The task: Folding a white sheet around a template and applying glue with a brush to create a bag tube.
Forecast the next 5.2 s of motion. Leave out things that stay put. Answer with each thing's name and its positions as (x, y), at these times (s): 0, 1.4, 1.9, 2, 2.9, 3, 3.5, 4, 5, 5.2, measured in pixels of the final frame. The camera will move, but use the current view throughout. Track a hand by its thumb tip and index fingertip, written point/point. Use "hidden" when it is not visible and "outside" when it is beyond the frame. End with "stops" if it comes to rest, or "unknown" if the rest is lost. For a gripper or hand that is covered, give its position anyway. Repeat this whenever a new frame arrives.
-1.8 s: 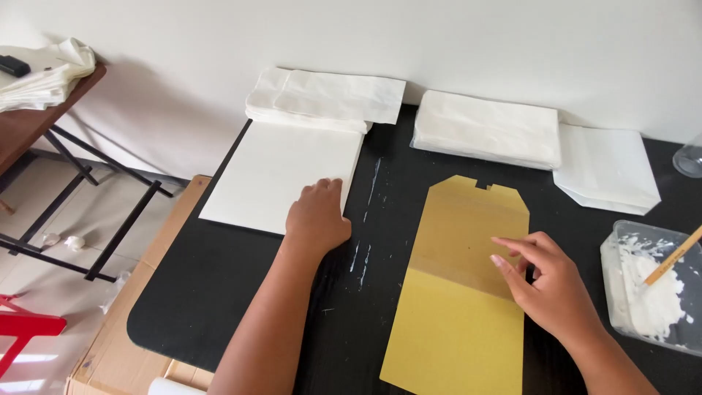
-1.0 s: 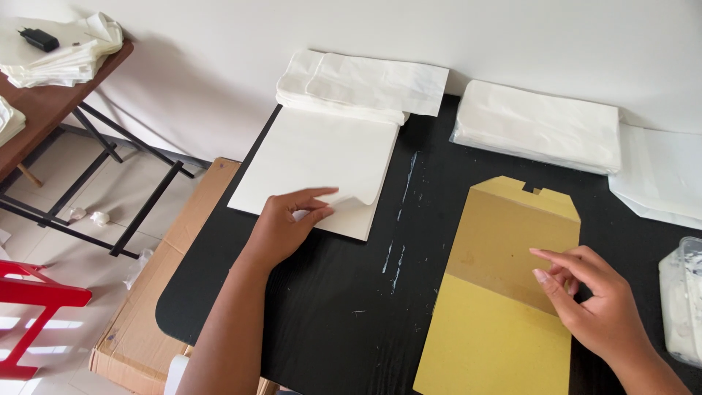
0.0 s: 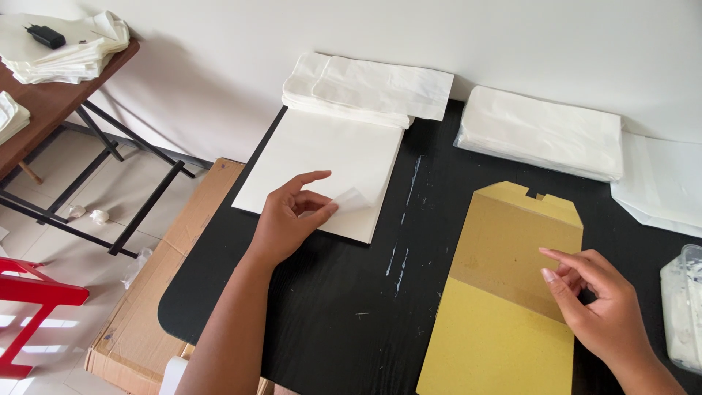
white paper sheet: (325, 162) (306, 143) (307, 140) (308, 139) (305, 143) (293, 150) (318, 293) (524, 341) (520, 245) (541, 230)
stack of white paper bags: (364, 88) (364, 88) (357, 80) (357, 78) (355, 76) (357, 76) (375, 84) stops
left hand: (334, 207)/(330, 176) (336, 193)/(338, 191) (330, 190)/(334, 188) (329, 190)/(334, 187) (275, 195)/(292, 184) (258, 193)/(280, 190) (255, 326)/(282, 293) (505, 190)/(502, 213) (434, 160)/(428, 162) (434, 155)/(432, 159)
right hand: (547, 277)/(540, 252) (395, 125)/(374, 120) (380, 121)/(381, 113) (383, 99)/(381, 111) (379, 96)/(351, 70) (379, 94)/(351, 69) (364, 135)/(349, 135) outside/(634, 313) (619, 302)/outside (631, 280)/(660, 251)

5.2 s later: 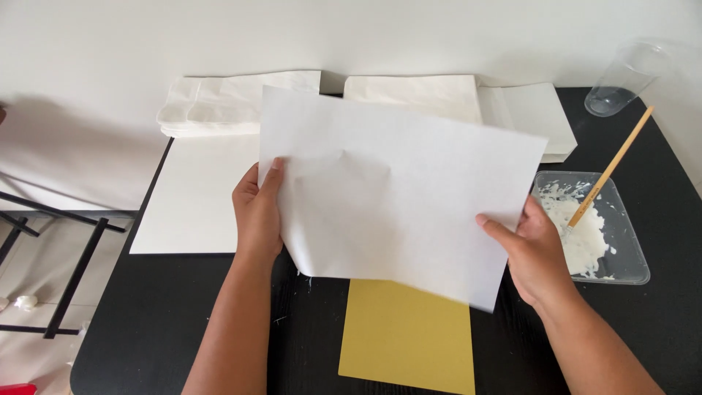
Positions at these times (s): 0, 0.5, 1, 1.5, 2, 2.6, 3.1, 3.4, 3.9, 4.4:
white paper sheet: (395, 197) (487, 162) (552, 162) (573, 172) (506, 194) (430, 246) (401, 229) (402, 223) (399, 169) (399, 169)
yellow cardboard template: (408, 327) (408, 327) (408, 327) (409, 287) (289, 251) (241, 272) (306, 262) (312, 263) (400, 293) (407, 304)
left hand: (281, 157)/(288, 160) (292, 166)/(330, 168) (371, 200)/(380, 180) (368, 193)/(363, 193) (198, 153)/(201, 154) (143, 155)/(149, 128) (184, 149)/(189, 130) (199, 149)/(202, 134) (348, 189)/(347, 176) (381, 223)/(378, 180)
right hand: (474, 218)/(495, 187) (586, 170)/(597, 155) (667, 156)/(667, 137) (676, 158)/(664, 138) (552, 179)/(557, 164) (493, 193)/(479, 199) (433, 216)/(447, 184) (431, 255)/(433, 213) (457, 228)/(437, 204) (459, 227)/(439, 203)

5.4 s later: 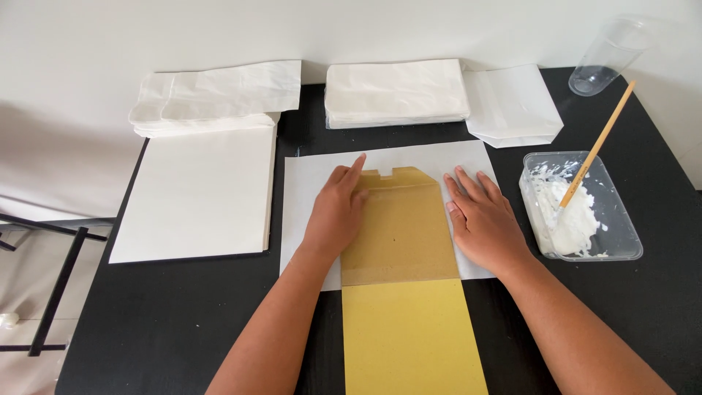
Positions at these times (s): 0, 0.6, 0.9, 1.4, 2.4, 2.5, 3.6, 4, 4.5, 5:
white paper sheet: (389, 158) (389, 158) (389, 158) (389, 158) (389, 158) (389, 158) (450, 192) (450, 195) (414, 180) (396, 204)
yellow cardboard template: (401, 282) (405, 281) (404, 281) (402, 297) stops
left hand: (362, 193)/(361, 158) (350, 187)/(365, 180) (351, 182)/(362, 178) (369, 197)/(369, 165) unknown
right hand: (451, 205)/(447, 180) (452, 204)/(447, 177) (452, 204)/(447, 177) (451, 204)/(446, 177) (451, 203)/(445, 176) (450, 204)/(447, 177) (471, 192)/(491, 151) (474, 201)/(486, 171) (406, 233)/(405, 191) (384, 272)/(375, 246)

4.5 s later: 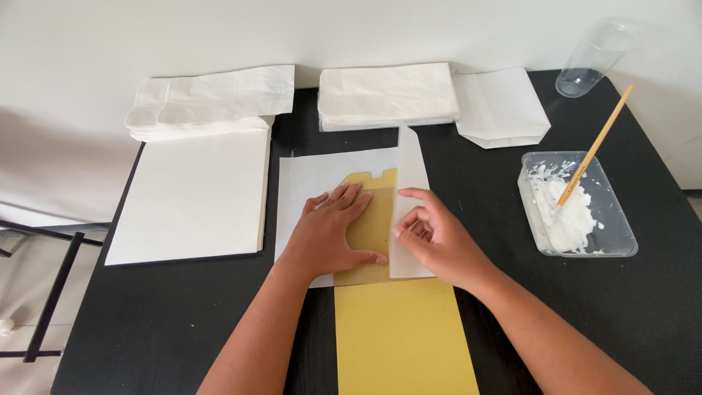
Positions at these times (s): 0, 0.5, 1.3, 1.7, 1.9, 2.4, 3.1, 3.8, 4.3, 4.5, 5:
white paper sheet: (408, 181) (391, 206) (386, 209) (385, 214) (386, 213) (385, 214) (388, 217) (387, 178) (391, 218) (385, 194) (389, 219)
left hand: (388, 262)/(371, 196) (382, 246)/(370, 198) (379, 227)/(375, 200) (382, 228)/(373, 197) (380, 230)/(371, 198) (375, 232)/(371, 193) (425, 177)/(424, 146) (439, 228)/(448, 191) (439, 176)/(432, 137) (452, 252)/(458, 211) (425, 167)/(425, 137)
right hand: (401, 234)/(400, 192) (380, 274)/(371, 247) (376, 283)/(388, 240) (412, 302)/(427, 236) (419, 316)/(444, 248) (421, 318)/(423, 269) stops

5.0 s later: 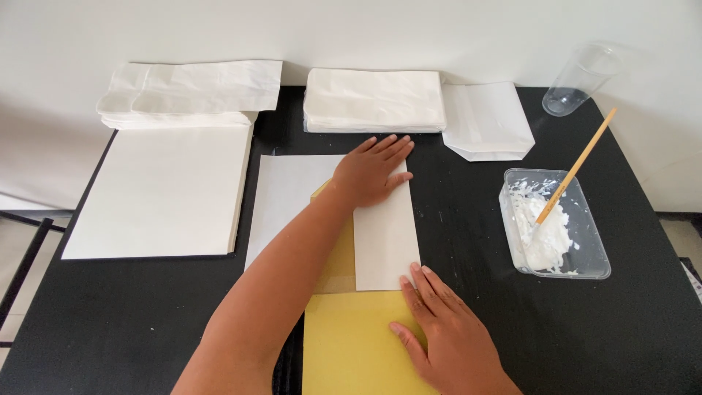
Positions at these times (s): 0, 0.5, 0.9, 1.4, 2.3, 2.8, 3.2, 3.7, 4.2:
white paper sheet: (371, 225) (358, 214) (358, 214) (358, 214) (358, 214) (358, 214) (358, 214) (292, 220) (292, 220)
left hand: (409, 175)/(412, 144) (372, 290)/(390, 257) (389, 285)/(391, 249) (388, 287)/(391, 250) (287, 216)/(262, 206) (272, 206)/(247, 187) (266, 177)/(251, 154) (266, 156)/(271, 140) (272, 171)/(268, 169)
right hand: (396, 327)/(402, 280) (395, 329)/(401, 281) (396, 328)/(400, 282) (378, 223)/(375, 193) (357, 214)/(359, 184) stops

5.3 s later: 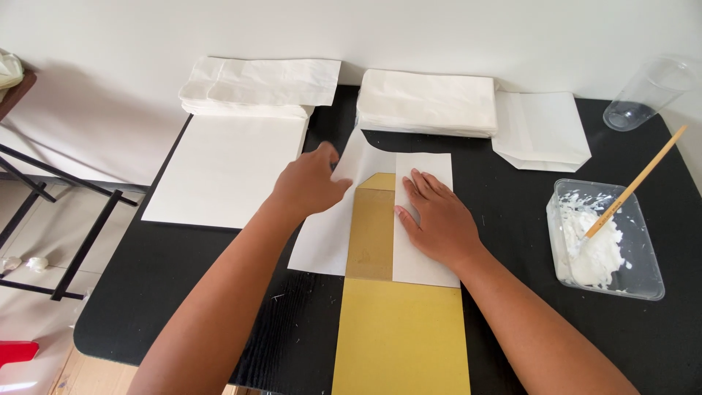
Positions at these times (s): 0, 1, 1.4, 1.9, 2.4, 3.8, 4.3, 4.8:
white paper sheet: (342, 211) (341, 212) (342, 209) (380, 215) (397, 212) (394, 194) (394, 200) (394, 212)
left hand: (345, 184)/(333, 163) (323, 196)/(311, 173) (325, 214)/(323, 185) (374, 192)/(355, 192) (369, 219)/(373, 197) (429, 265)/(399, 214) (438, 280)/(414, 216) (415, 276)/(430, 245)

